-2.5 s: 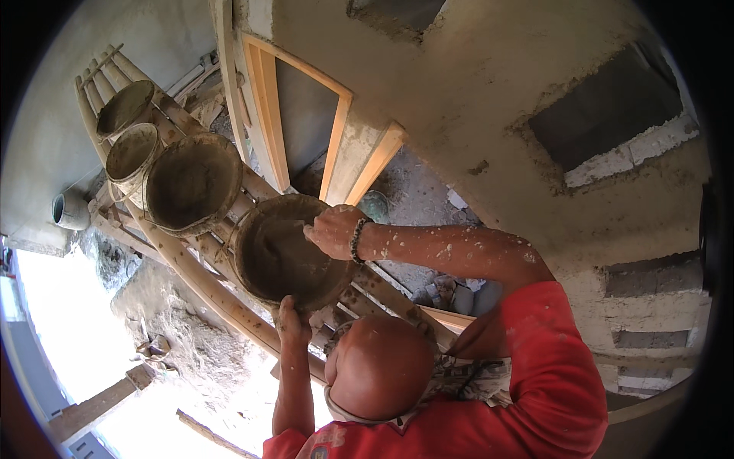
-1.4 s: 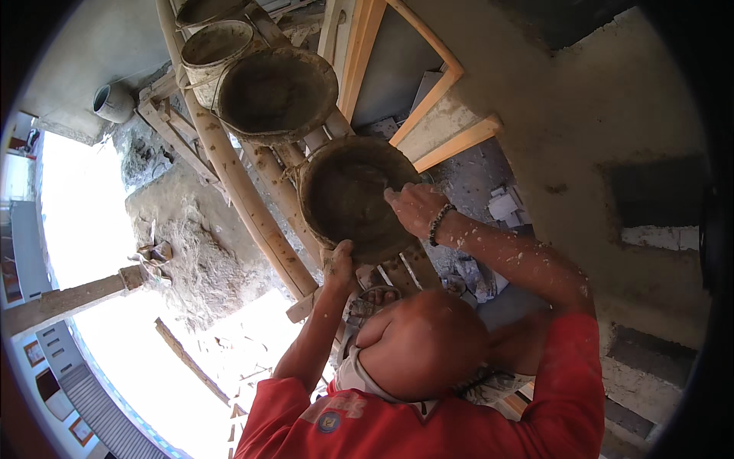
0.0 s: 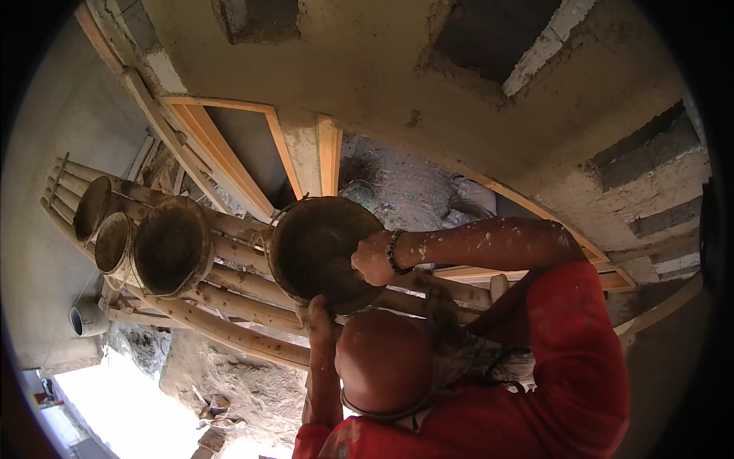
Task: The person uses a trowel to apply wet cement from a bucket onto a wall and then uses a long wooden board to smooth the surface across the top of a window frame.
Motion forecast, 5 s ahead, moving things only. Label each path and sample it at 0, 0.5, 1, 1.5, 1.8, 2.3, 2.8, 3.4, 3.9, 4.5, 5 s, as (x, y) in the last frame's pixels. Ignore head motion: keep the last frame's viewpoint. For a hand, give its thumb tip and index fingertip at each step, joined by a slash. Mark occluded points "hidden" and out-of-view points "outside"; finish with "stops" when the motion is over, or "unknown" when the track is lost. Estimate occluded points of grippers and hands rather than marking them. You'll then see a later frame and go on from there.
large cement bucket with wire handle: (328, 255) (366, 243) (362, 245) (356, 244) (356, 243) (360, 240) (361, 243) (355, 246) (355, 243) (382, 222) (612, 165)
wooden-handled metal trowel: (338, 270) (364, 247) (358, 223) (346, 234) (353, 256) (347, 230) (354, 229) (346, 250) (361, 262) (392, 264) (695, 229)
left hand: (321, 297)/(326, 290) (342, 279)/(341, 269) (337, 278)/(340, 271) (344, 269)/(348, 266) (345, 269)/(349, 268) (345, 275)/(354, 277) (343, 279)/(343, 267) (342, 281)/(339, 268) (340, 281)/(342, 273) (354, 296)/(341, 260) (642, 403)/(593, 317)
right hand: (372, 272)/(371, 270) (395, 263)/(399, 264) (388, 242)/(388, 237) (381, 249)/(387, 246) (380, 270)/(386, 265) (379, 243)/(380, 239) (390, 222)/(383, 212) (383, 246)/(381, 241) (398, 258)/(391, 255) (473, 262)/(462, 265) unknown

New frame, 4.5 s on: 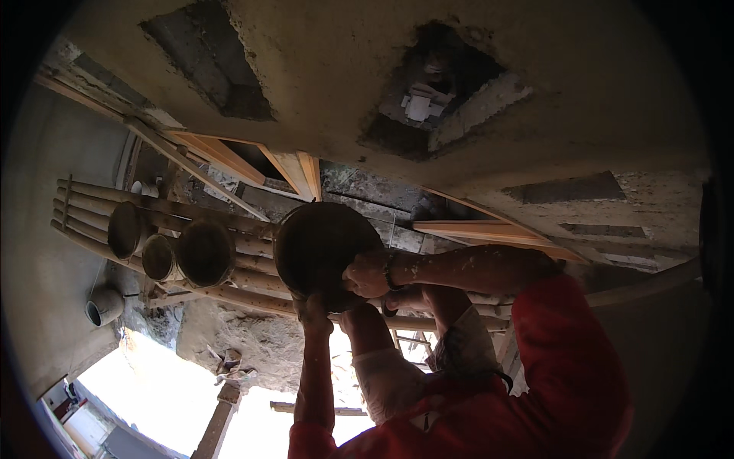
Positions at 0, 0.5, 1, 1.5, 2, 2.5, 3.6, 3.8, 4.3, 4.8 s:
large cement bucket with wire handle: (329, 256) (382, 279) (478, 289) (519, 294) (514, 314) (516, 318) (547, 301) (531, 307) (493, 298) (407, 276)
wooden-handled metal trowel: (329, 281) (375, 316) (488, 292) (566, 269) (536, 311) (537, 317) hidden hidden hidden hidden
left hand: (318, 290)/(313, 273) (354, 340)/(354, 318) (453, 354)/(445, 322) (499, 354)/(493, 333) (497, 371)/(486, 344) (497, 373)/(492, 346) (536, 342)/(520, 326) (518, 346)/(493, 333) (481, 334)/(462, 323) (408, 301)/(390, 293)
right hand: (361, 281)/(360, 279) (418, 334)/(411, 325) (511, 324)/(502, 315) (578, 292)/(570, 290) (548, 334)/(541, 334) (553, 334)/(544, 327) (562, 335)/(558, 320) (580, 325)/(574, 318) (545, 324)/(539, 314) (450, 283)/(445, 277)

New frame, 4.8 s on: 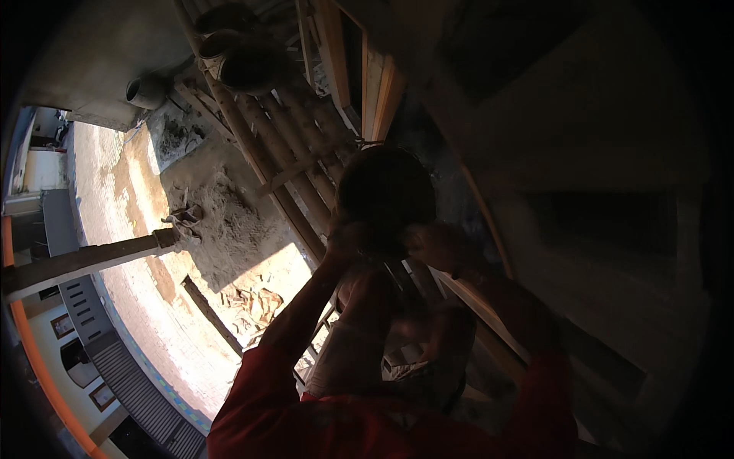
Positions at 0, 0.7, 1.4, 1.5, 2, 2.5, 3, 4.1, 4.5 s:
large cement bucket with wire handle: (387, 201) (367, 188) (353, 191) (356, 188) (351, 187) (356, 186) (358, 185) (391, 197) (403, 202)
wooden-handled metal trowel: hidden hidden (360, 165) (357, 163) (443, 126) (398, 154) (362, 178) (408, 197) (402, 209)
left hand: (363, 225)/(355, 200) (345, 203)/(340, 184) (335, 204)/(333, 190) (335, 202)/(333, 189) (337, 201)/(336, 190) (341, 205)/(336, 188) (340, 205)/(337, 190) (370, 212)/(372, 184) (377, 216)/(382, 193)
right hand: (420, 239)/(420, 231) (394, 216)/(394, 210) (406, 188)/(408, 167) (407, 182)/(409, 162) (447, 142)/(454, 127) (394, 201)/(389, 196) (397, 199)/(395, 183) (428, 220)/(424, 208) (429, 239)/(431, 222)

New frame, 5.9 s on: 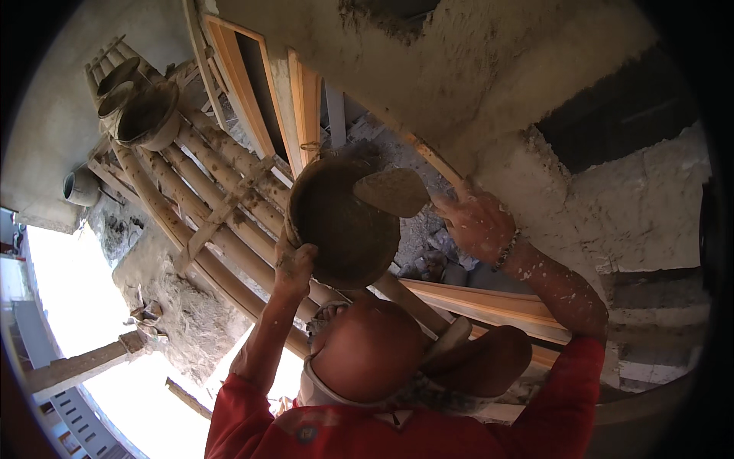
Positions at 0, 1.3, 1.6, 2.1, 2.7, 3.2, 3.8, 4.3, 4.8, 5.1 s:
large cement bucket with wire handle: (343, 224) (321, 213) (332, 217) (380, 197) (361, 176) (327, 176) (579, 48) hidden hidden hidden
wooden-handled metal trowel: (393, 193) (401, 153) (514, 75) (384, 203) (383, 159) (548, 11) (585, 115) (564, 139) hidden hidden
left hand: (312, 247)/(310, 214) (287, 249)/(285, 219) (299, 249)/(296, 216) (343, 222)/(338, 180) (323, 210)/(320, 177) (259, 252)/(258, 192) (642, 220)/outside unknown
right hand: (455, 217)/(448, 195) (520, 196)/(509, 164) (577, 139)/(579, 114) (430, 231)/(423, 215) (456, 197)/(454, 168) (656, 100)/(637, 76) (650, 186)/(633, 145) (665, 237)/(648, 187) unknown

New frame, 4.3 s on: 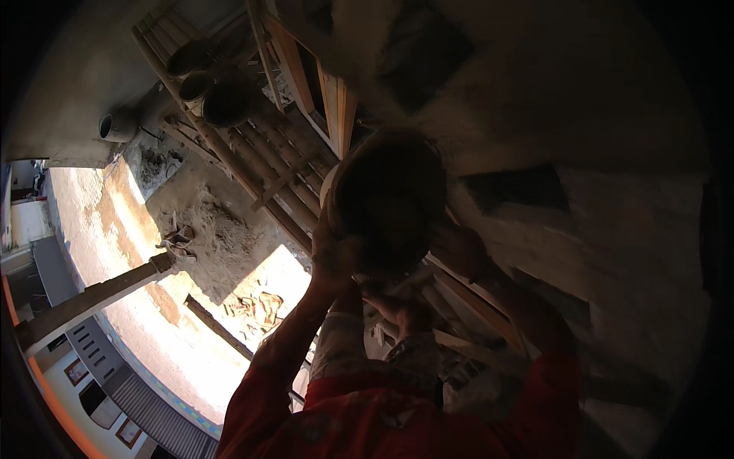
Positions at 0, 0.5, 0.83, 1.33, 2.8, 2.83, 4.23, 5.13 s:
large cement bucket with wire handle: (385, 204) (339, 204) (325, 217) (412, 217) (404, 216) (419, 217) (478, 201) (660, 263)
wooden-handled metal trowel: (396, 221) (363, 230) hidden hidden (573, 209) (551, 220) hidden (553, 259)
left hand: (357, 239)/(347, 196) (314, 246)/(305, 215) (302, 248)/(293, 219) (372, 258)/(355, 202) (350, 271)/(333, 192) (365, 276)/(353, 192) (351, 300)/(354, 192) (593, 349)/(626, 157)
right hand: (435, 250)/(431, 235) (457, 255)/(449, 221) (568, 200)/(574, 172) (456, 253)/(453, 237) (639, 288)/(647, 244) (623, 289)/(630, 248) unknown

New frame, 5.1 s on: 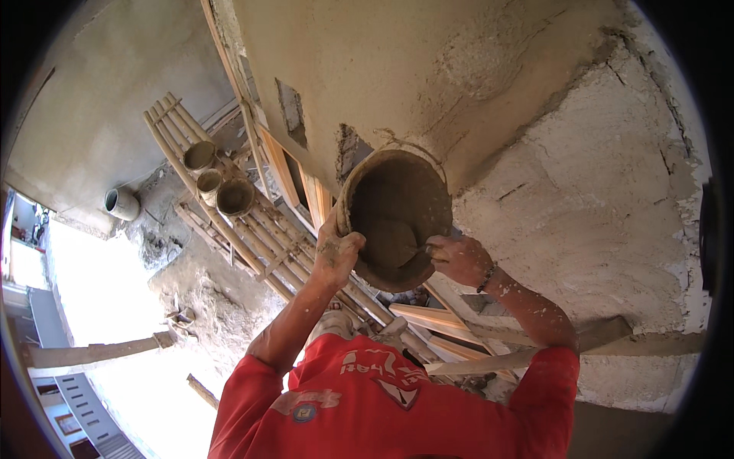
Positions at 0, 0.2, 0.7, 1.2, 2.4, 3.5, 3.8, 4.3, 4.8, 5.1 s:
large cement bucket with wire handle: (396, 218) (390, 217) (360, 230) (350, 231) (358, 218) (304, 206) (310, 197) (288, 190) (250, 192) (242, 207)
wooden-handled metal trowel: (392, 243) (395, 224) (406, 192) (576, 72) (381, 206) (345, 185) (344, 197) (310, 195) (248, 180) (378, 42)
left hand: (360, 241)/(360, 199) (354, 242)/(354, 207) (324, 246)/(318, 212) (320, 257)/(313, 223) (324, 246)/(319, 213) (290, 228)/(280, 203) (292, 224)/(284, 200) (270, 214)/(263, 188) (236, 218)/(230, 198) (227, 232)/(222, 215)
right hand: (437, 261)/(433, 244) (444, 251)/(443, 230) (522, 226)/(514, 178) (611, 122)/(609, 91) (444, 233)/(439, 207) (399, 193)/(393, 176) (369, 208)/(363, 199) (347, 213)/(346, 198) (301, 179)/(299, 158) (387, 65)/(402, 55)

